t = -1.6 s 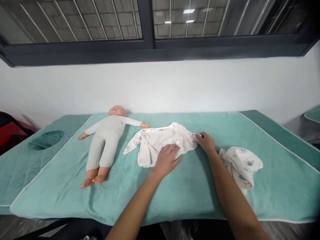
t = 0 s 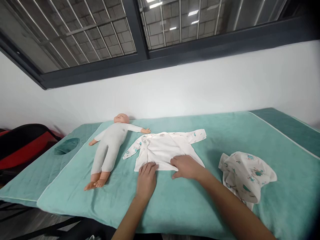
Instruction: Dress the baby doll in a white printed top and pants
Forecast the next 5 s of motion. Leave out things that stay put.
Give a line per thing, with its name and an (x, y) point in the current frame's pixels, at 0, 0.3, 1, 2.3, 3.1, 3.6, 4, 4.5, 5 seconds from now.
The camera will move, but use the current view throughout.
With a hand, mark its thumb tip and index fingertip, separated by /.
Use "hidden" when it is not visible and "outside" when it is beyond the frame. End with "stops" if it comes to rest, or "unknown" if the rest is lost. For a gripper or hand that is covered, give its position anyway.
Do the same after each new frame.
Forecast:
baby doll: (113, 137) (113, 137) (113, 137) (113, 137) (113, 137) (112, 141) (113, 138) (154, 146) (169, 151)
white printed top: (166, 150) (166, 153) (167, 154) (170, 153) (173, 155) (181, 162) stops
left hand: (152, 172)/(159, 166) (149, 173)/(154, 174) (126, 155)/(129, 152) (128, 152)/(129, 152) (112, 152)/(115, 145) (102, 143)/(109, 146) (102, 142)/(109, 142) (142, 152)/(144, 144) (153, 154)/(155, 153)
right hand: (172, 178)/(174, 168) (171, 173)/(174, 173) (169, 176)/(162, 163) (162, 176)/(160, 164) (133, 152)/(134, 153) (118, 124)/(121, 126) (117, 120)/(116, 123) (151, 120)/(149, 124) (169, 130)/(175, 121)

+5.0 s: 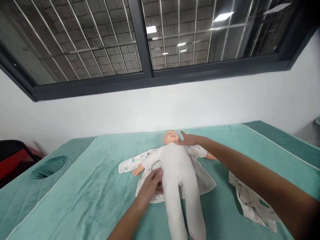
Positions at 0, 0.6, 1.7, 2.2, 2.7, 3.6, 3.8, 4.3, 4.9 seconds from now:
baby doll: (177, 167) (176, 169) (174, 169) (169, 165) (174, 166) (167, 171) (165, 171) (168, 168) (170, 168)
white printed top: (175, 173) (162, 177) (159, 173) (157, 174) (167, 173) (181, 172) (180, 172) (180, 170) (178, 169)
left hand: (162, 171)/(163, 169) (147, 158)/(150, 159) (137, 152)/(137, 153) (152, 152)/(153, 155) (148, 152)/(149, 155) (154, 175)/(150, 171) (147, 172)/(148, 172) (169, 167)/(169, 164) (161, 141)/(161, 145)
right hand: (176, 143)/(179, 134) (150, 164)/(151, 158) (156, 154)/(157, 152) (163, 141)/(163, 144) (181, 142)/(182, 150) (178, 160)/(177, 152) (178, 157)/(179, 152) (180, 156)/(181, 151) (184, 157)/(183, 151)

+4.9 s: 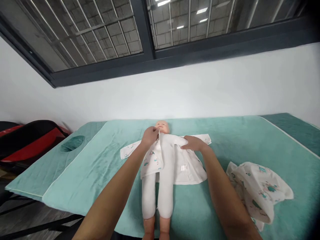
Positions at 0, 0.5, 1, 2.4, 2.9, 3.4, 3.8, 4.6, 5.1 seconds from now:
baby doll: (163, 157) (161, 156) (161, 156) (154, 159) (157, 160) stops
white printed top: (173, 159) (170, 158) (169, 157) (174, 151) (176, 148) (161, 151) (154, 156) (151, 151) (147, 155)
left hand: (158, 130)/(159, 134) (149, 177)/(150, 171) (159, 164)/(161, 161) (165, 136)/(168, 135) (173, 139)/(173, 135) unknown
right hand: (181, 147)/(182, 141) (180, 144)/(181, 137) (181, 142)/(182, 136) (190, 127)/(192, 128) (180, 128)/(180, 127) (156, 157)/(151, 147) (162, 144)/(161, 141) (164, 134)/(164, 131) (176, 169)/(177, 168)

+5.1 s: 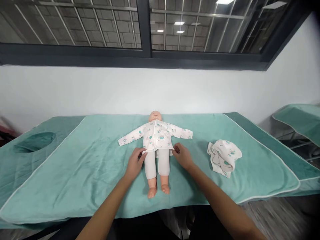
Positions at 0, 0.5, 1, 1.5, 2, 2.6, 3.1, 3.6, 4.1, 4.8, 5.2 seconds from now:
white printed pants: (224, 155) (226, 150) (210, 148) (179, 162) (162, 166) (161, 168) (183, 176) (172, 169) (175, 171) (173, 177) (171, 180)
left hand: (145, 153)/(146, 151) (144, 167)/(144, 166) (180, 165)/(180, 153) (172, 166)/(167, 143) (162, 183)/(165, 148) (178, 179)/(174, 149) (181, 163)/(171, 138) (171, 146)/(166, 144) (175, 147)/(173, 141) (174, 147)/(172, 141) (170, 178)/(172, 162)
right hand: (174, 151)/(174, 150) (206, 152)/(205, 148) (208, 135)/(209, 138) (215, 149)/(208, 147) (188, 208)/(190, 189) (170, 196)/(169, 188) (206, 159)/(198, 154) (201, 175)/(192, 169) (191, 184)/(188, 179) (188, 170)/(177, 172) (192, 153)/(178, 155)

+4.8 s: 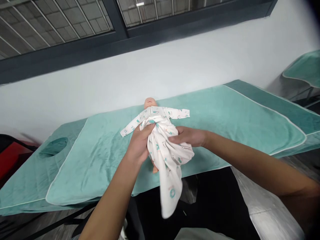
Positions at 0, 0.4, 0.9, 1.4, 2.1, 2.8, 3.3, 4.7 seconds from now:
white printed pants: (167, 152) (166, 155) (157, 183) (164, 177) (162, 160) (157, 154) (154, 150) (153, 152)
left hand: (157, 123)/(159, 119) (158, 151)/(162, 139) (154, 159)/(159, 152) (165, 160)/(166, 158) (160, 139)/(158, 140) (156, 136)/(154, 137) (143, 132)/(146, 131) (147, 144)/(149, 142)
right hand: (171, 140)/(165, 145) (172, 124)/(163, 130) (163, 168)/(157, 170) (172, 162)/(171, 162) (169, 142)/(171, 143) (170, 133)/(169, 131) (170, 139)/(166, 136) (150, 136)/(148, 133)

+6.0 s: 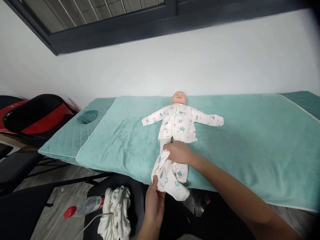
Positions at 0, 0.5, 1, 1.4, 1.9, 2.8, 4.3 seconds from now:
white printed pants: (170, 173) (172, 168) (170, 159) (172, 161) (172, 161) (168, 159) (172, 146)
left hand: (158, 176)/(157, 170) (161, 163)/(164, 159) (159, 132)/(158, 138) (171, 134)/(170, 126) (147, 123)/(148, 125) (161, 128)/(162, 126) (164, 116)/(166, 116)
right hand: (168, 154)/(166, 154) (173, 153)/(169, 150) (178, 153)/(177, 140) (176, 131)/(179, 125) (194, 115)/(195, 117) (178, 144)/(178, 148) (186, 116)/(185, 115)

